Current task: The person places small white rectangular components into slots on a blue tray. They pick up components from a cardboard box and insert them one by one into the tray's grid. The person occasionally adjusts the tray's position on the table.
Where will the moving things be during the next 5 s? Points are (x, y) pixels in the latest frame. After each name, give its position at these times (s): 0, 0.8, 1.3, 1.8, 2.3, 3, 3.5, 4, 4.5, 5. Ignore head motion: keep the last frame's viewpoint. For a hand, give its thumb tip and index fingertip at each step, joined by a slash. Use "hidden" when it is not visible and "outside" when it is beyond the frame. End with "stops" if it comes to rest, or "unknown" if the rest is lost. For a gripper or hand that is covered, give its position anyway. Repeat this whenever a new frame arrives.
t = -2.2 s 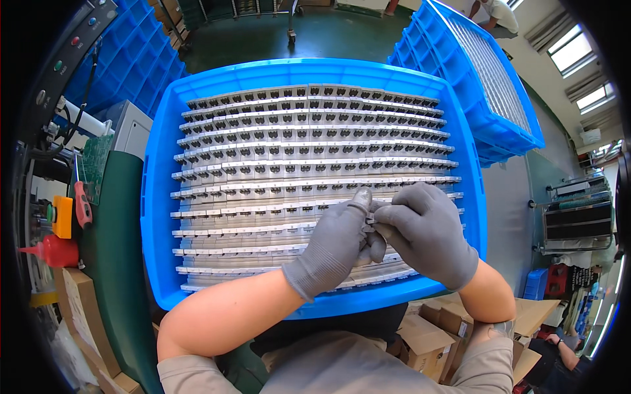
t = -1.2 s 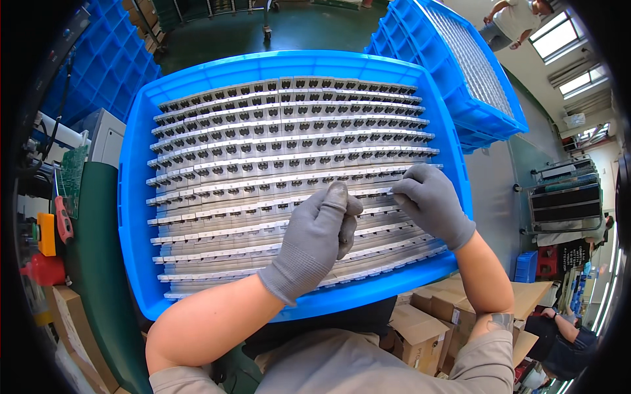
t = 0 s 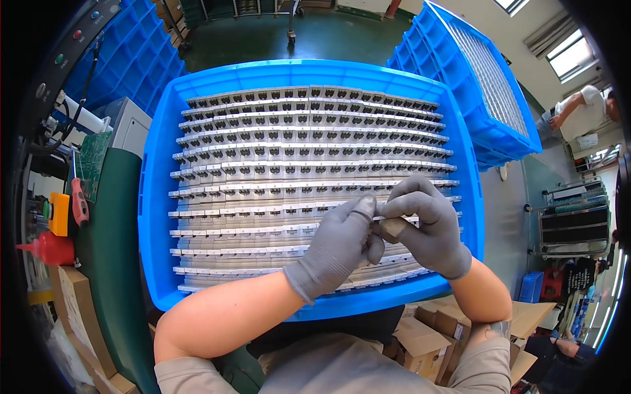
handful of small white components: hidden hidden (361, 228) (360, 229) (359, 229) (357, 229) (343, 218) (329, 206) (333, 207) (341, 211)
small white component: (379, 219) (400, 207) hidden hidden hidden hidden hidden hidden hidden hidden
small white component: hidden hidden hidden hidden hidden hidden (390, 189) (369, 204) (377, 205) hidden
left hand: (364, 191)/(387, 217) (361, 189)/(376, 214) (352, 184)/(380, 213) (354, 185)/(379, 215) (353, 185)/(373, 214) (342, 185)/(376, 216) (324, 170)/(363, 195) (305, 155)/(350, 179) (309, 156)/(355, 181) (319, 161)/(362, 185)
right hand: (384, 225)/(386, 213) (407, 210)/(407, 206) (407, 214)/(402, 205) (395, 213)/(397, 206) (394, 211)/(394, 204) (380, 224)/(371, 206) (395, 197)/(398, 190) (379, 210)/(371, 198) (389, 210)/(380, 203) (377, 209)/(373, 197)

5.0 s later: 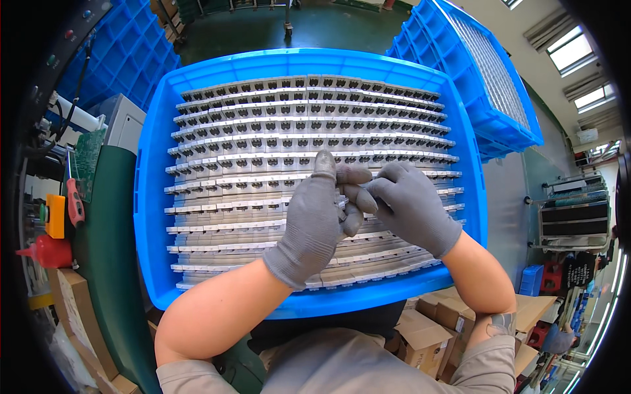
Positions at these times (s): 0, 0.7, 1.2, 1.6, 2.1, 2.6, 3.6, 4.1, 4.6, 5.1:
small white component: hidden (359, 178) (367, 185) (364, 196) (364, 199) hidden hidden hidden hidden hidden
small white component: hidden hidden hidden hidden hidden hidden (359, 185) (347, 197) hidden hidden
left hand: (318, 152)/(363, 177) (336, 157)/(369, 186) (360, 168)/(371, 190) (327, 146)/(346, 172) (323, 149)/(350, 174) (328, 156)/(369, 181) (350, 162)/(370, 191) (292, 124)/(327, 148) (298, 128)/(337, 153) (328, 143)/(368, 181)
right hand: (378, 202)/(374, 189) (363, 191)/(365, 184) (373, 193)/(378, 183) (370, 202)/(374, 197) (373, 207)/(371, 198) (358, 207)/(348, 192) (370, 186)/(368, 178) (355, 201)/(356, 193) (357, 203)/(356, 195) (352, 208)/(346, 195)

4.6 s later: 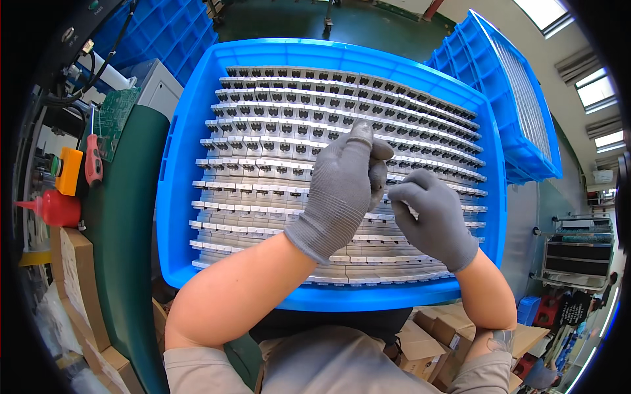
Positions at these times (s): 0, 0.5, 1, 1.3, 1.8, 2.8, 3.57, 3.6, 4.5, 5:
small white component: hidden hidden (395, 188) (392, 187) (363, 195) hidden hidden hidden hidden hidden
small white component: hidden hidden hidden hidden hidden (404, 193) (353, 192) (352, 193) (351, 191) hidden
left hand: (356, 123)/(387, 154) (380, 142)/(409, 186) (399, 157)/(408, 190) (360, 103)/(381, 139) (351, 93)/(374, 120) (414, 152)/(415, 160) (295, 58)/(343, 72) (293, 58)/(341, 71) (320, 74)/(365, 99) (327, 76)/(370, 101)
right hand: (393, 205)/(394, 198) (393, 209)/(390, 195) (403, 196)/(409, 184) (397, 191)/(401, 187) (372, 202)/(376, 195) (403, 202)/(401, 188) (360, 196)/(360, 191) (359, 197)/(361, 192) (364, 203)/(357, 192) (368, 214)/(359, 193)

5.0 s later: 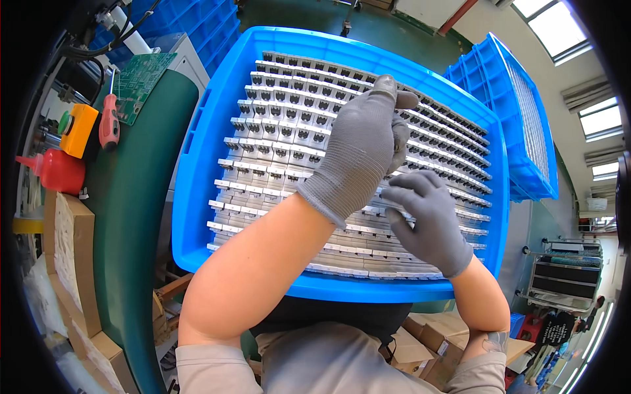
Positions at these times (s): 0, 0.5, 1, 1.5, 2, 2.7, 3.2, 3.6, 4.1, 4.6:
small white component: hidden hidden hidden hidden hidden (428, 194) (454, 174) (491, 204) (486, 204) hidden
left hand: (382, 76)/(410, 106) (382, 75)/(411, 109) (381, 92)/(412, 126) (383, 100)/(413, 138) (420, 151)/(426, 189) (429, 171)/(424, 195) (418, 166)/(421, 195) (421, 166)/(425, 196) (423, 162)/(425, 196) (415, 161)/(426, 204)
right hand: (391, 211)/(385, 190) (395, 217)/(392, 195) (398, 222)/(396, 199) (405, 218)/(401, 198) (406, 221)/(408, 207) (427, 202)/(439, 191) (461, 180)/(466, 175) (495, 205)/(496, 201) (493, 208)/(493, 209) (497, 214)/(497, 208)

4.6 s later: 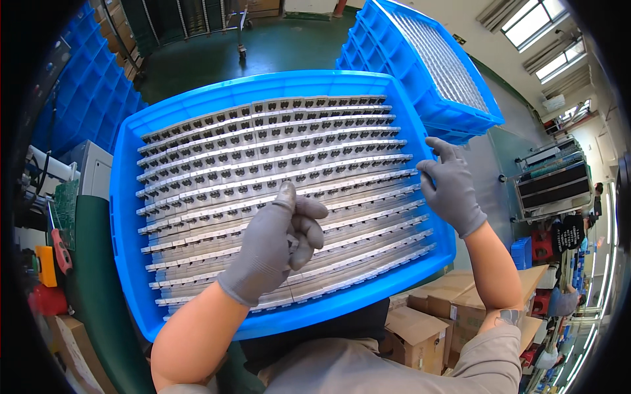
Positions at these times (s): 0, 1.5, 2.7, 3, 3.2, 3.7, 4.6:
left hand: (282, 182)/(319, 214) (295, 185)/(327, 221) (281, 181)/(324, 211) (281, 182)/(322, 211) (281, 181)/(324, 211) (290, 184)/(332, 213) (288, 188)/(326, 218)
right hand: (427, 177)/(425, 171) (311, 249)/(311, 238) (416, 173)/(415, 170) (416, 173)/(414, 169) (419, 175)/(414, 166) (318, 252)/(308, 242) (408, 177)/(408, 174)

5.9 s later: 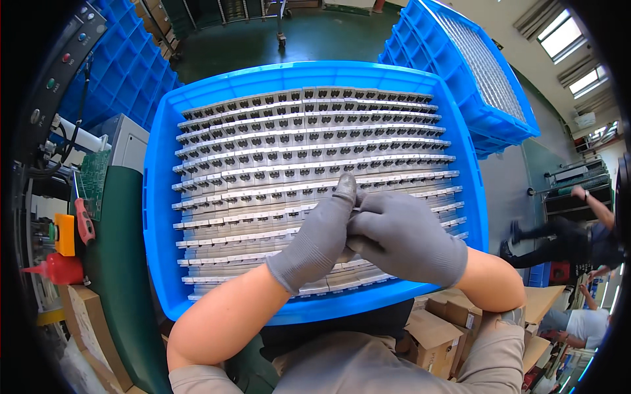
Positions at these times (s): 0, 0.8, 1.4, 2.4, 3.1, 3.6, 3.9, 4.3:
small white component: hidden (378, 209) (365, 204) (438, 173) (429, 176) hidden hidden hidden
left hand: (343, 176)/(376, 206) (373, 204)/(382, 213) (360, 199)/(368, 205) (363, 200)/(371, 204) (367, 202)/(375, 206) (367, 203)/(375, 207) (366, 205)/(373, 208) (349, 191)/(354, 197)
right hand: (356, 245)/(357, 234) (385, 217)/(387, 206) (377, 213)/(382, 200) (443, 175)/(444, 170) (437, 181)/(434, 174) (443, 183)/(437, 172) (441, 194)/(436, 184) (437, 187)/(436, 179)

